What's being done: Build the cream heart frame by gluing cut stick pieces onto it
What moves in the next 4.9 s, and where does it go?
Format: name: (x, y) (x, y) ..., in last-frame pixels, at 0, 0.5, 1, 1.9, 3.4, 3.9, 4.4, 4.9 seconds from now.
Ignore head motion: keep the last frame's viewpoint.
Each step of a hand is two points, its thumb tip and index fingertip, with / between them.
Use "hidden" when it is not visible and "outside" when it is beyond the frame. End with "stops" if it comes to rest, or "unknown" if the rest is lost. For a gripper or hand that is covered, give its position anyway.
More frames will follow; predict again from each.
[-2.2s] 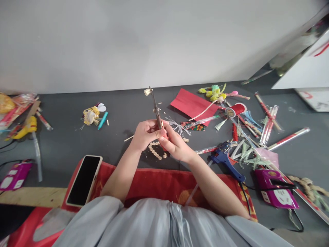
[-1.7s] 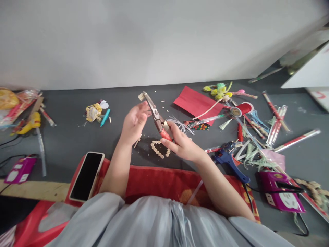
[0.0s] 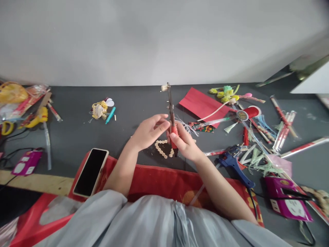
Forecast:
red-handled pruning shears: (172, 115) (170, 115) (172, 115) (164, 119) (160, 128) (162, 124) (170, 114) (169, 116)
small bundle of cream sticks: (164, 87) (162, 88) (164, 88) (150, 99) (141, 111) (145, 107) (162, 90) (160, 92)
left hand: (171, 123)/(171, 119) (184, 132)/(177, 123) (187, 140)/(180, 124) (148, 110)/(146, 101) (143, 113)/(142, 121) (144, 107)/(149, 113) (186, 141)/(178, 123) (185, 142)/(177, 126)
right hand: (169, 134)/(167, 129) (163, 139)/(165, 126) (169, 141)/(171, 135) (167, 140)/(177, 136) (170, 146)/(177, 139) (168, 143)/(178, 138) (167, 140)/(168, 135) (167, 141)/(170, 137)

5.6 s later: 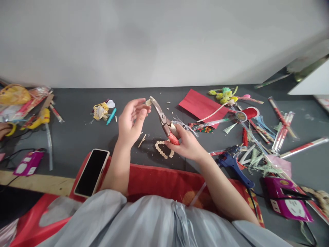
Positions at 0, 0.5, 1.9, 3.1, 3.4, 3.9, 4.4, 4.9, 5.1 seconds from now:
red-handled pruning shears: (164, 121) (161, 126) (172, 115) (166, 123) (162, 126) stops
small bundle of cream sticks: (149, 102) (143, 108) (163, 92) (151, 102) (144, 108) (144, 108) (144, 110) stops
left hand: (147, 109)/(145, 101) (143, 111)/(148, 112) (179, 128)/(173, 122) (152, 113)/(153, 107) (143, 109)/(146, 114) (144, 109)/(147, 115) (145, 105)/(148, 119) (143, 106)/(145, 120) (145, 104)/(146, 121)
right hand: (167, 142)/(176, 136) (167, 146)/(176, 139) (166, 142)/(171, 137) (164, 146)/(172, 140) (163, 154)/(170, 148) (162, 155)/(171, 147) (163, 150)/(170, 140) (165, 149)/(172, 139) (166, 148)/(175, 141)

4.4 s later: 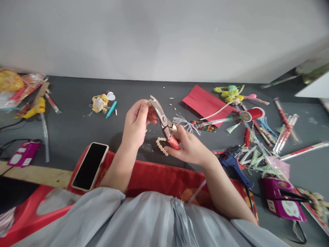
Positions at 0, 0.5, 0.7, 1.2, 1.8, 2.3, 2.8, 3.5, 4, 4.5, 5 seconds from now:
red-handled pruning shears: (164, 123) (165, 123) (165, 123) (164, 120) (163, 122) (165, 124) (164, 124) (179, 114) (178, 114) (178, 113) (165, 119)
small bundle of cream sticks: (149, 104) (148, 104) (149, 105) (150, 101) (149, 101) (149, 102) (149, 103) (175, 89) (174, 89) (174, 88) (150, 100)
left hand: (151, 98)/(153, 113) (148, 99)/(149, 115) (150, 97)/(150, 116) (151, 101)/(153, 112) (152, 102)/(154, 111) (152, 104)/(155, 115) (155, 103)/(150, 114) (189, 129)/(181, 128) (192, 130)/(181, 133) (191, 135)/(182, 127) (151, 105)/(154, 101)
right hand: (166, 147)/(174, 137) (168, 146)/(175, 136) (168, 145)/(178, 138) (167, 144)/(180, 138) (166, 146)/(179, 141) (169, 146)/(180, 138) (167, 146)/(179, 139) (169, 131)/(170, 131) (169, 133)/(170, 131) (170, 134)/(174, 131) (168, 141)/(178, 134)

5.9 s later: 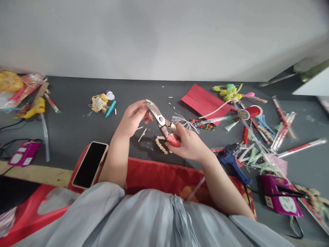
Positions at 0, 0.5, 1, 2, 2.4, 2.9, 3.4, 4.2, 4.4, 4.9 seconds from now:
red-handled pruning shears: (162, 122) (168, 117) (178, 112) (176, 113) (167, 115) (164, 120) (163, 124) (174, 114) stops
small bundle of cream sticks: (146, 103) (160, 93) (175, 88) (174, 90) (155, 96) (149, 100) (146, 103) (166, 89) (172, 87) (170, 90)
left hand: (149, 105)/(151, 114) (164, 108)/(164, 114) (189, 126)/(179, 125) (189, 127)/(179, 125) (155, 104)/(154, 96) (149, 105)/(154, 108) (148, 107)/(153, 113) (172, 114)/(171, 115) (192, 133)/(181, 127) (189, 132)/(178, 131)
right hand: (167, 143)/(177, 136) (160, 135)/(171, 134) (167, 130)/(169, 127) (168, 131)/(169, 128) (167, 137)/(177, 131) (169, 141)/(176, 133) (171, 145)/(178, 136) (166, 135)/(178, 133) (171, 134)/(172, 128) (169, 133)/(172, 130)

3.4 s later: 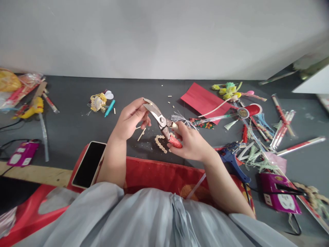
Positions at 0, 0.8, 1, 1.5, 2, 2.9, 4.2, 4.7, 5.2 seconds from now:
red-handled pruning shears: (162, 123) (173, 113) (177, 111) (175, 112) (175, 112) (161, 118) (177, 110) stops
small bundle of cream sticks: (145, 102) (165, 87) (171, 85) (169, 89) (169, 89) (147, 99) (173, 86) (170, 89) (171, 89)
left hand: (147, 106)/(152, 112) (171, 113)/(170, 114) (191, 132)/(181, 126) (188, 131)/(178, 130) (190, 130)/(179, 129) (148, 102)/(153, 106) (190, 133)/(182, 124) (191, 131)/(179, 130) (190, 130)/(179, 129)
right hand: (171, 144)/(177, 135) (166, 134)/(177, 132) (170, 133)/(171, 127) (169, 133)/(171, 129) (169, 133)/(172, 130) (167, 140)/(173, 131) (170, 133)/(174, 129) stops

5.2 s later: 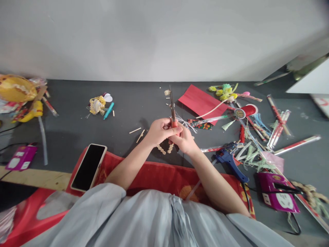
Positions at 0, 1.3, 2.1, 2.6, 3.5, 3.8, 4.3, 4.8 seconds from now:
red-handled pruning shears: (173, 113) (162, 124) (163, 122) (171, 113) (171, 115) (170, 113) (161, 118) (161, 123)
small bundle of cream sticks: (168, 92) (148, 107) (148, 109) (162, 91) (163, 93) (162, 93) (148, 102) (148, 106)
left hand: (187, 131)/(177, 130) (148, 109)/(151, 113) (149, 97)/(145, 116) (187, 140)/(181, 121) (185, 139)/(180, 125) (185, 140)/(178, 122) (152, 106)/(152, 108) (149, 103)/(151, 115)
right hand: (167, 134)/(170, 131) (169, 144)/(176, 135) (169, 142)/(179, 135) (167, 139)/(170, 128) (167, 137)/(171, 131) (167, 137)/(172, 130) (163, 142)/(172, 134) (166, 145)/(173, 135)

